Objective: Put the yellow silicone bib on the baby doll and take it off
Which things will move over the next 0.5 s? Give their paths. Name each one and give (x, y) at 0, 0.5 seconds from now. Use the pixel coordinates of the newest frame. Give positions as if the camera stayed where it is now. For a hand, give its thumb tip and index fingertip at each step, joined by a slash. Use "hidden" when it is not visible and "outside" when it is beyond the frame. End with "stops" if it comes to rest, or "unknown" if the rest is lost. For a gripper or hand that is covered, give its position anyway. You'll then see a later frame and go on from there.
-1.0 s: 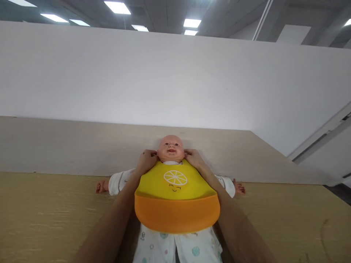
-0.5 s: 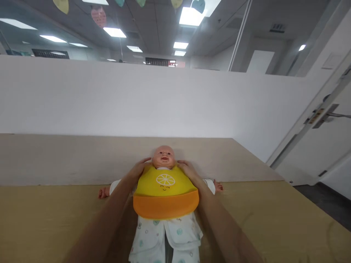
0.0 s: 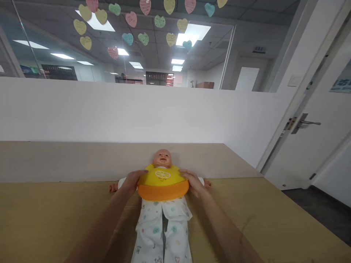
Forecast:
yellow silicone bib with orange pocket: (163, 181) (161, 174)
left hand: (148, 173)/(150, 173) (146, 165)/(147, 165)
right hand: (181, 175)/(178, 171) (177, 167)/(176, 165)

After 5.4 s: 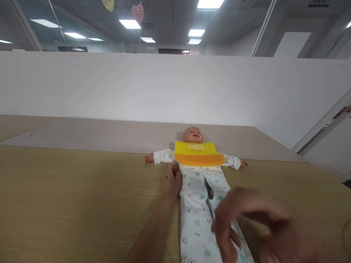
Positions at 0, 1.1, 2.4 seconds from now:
left hand: (177, 174)/(178, 169) (180, 162)/(178, 155) (178, 135)/(179, 140)
right hand: (213, 166)/(201, 167) (220, 155)/(215, 163) (209, 137)/(203, 144)

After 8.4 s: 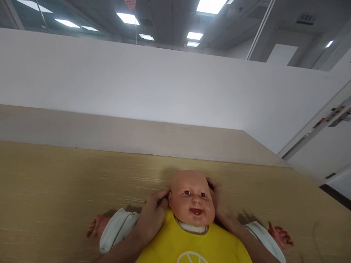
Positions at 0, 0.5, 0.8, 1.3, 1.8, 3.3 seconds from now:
yellow silicone bib with orange pocket: (192, 248) (193, 250) (192, 250) (192, 249) (180, 249) (296, 235)
left hand: (168, 200)/(179, 195) (167, 200)/(178, 196) (168, 201)/(179, 198) (163, 193)/(167, 189) (162, 204)/(159, 185) (164, 200)/(164, 201)
right hand: (201, 180)/(199, 187) (198, 180)/(197, 189) (198, 180)/(197, 188) (205, 175)/(202, 180) (190, 220)/(183, 209) outside/(350, 134)

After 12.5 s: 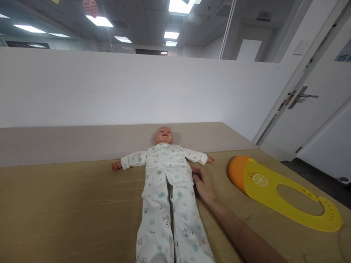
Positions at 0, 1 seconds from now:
left hand: (178, 209)/(175, 192) (179, 173)/(176, 166)

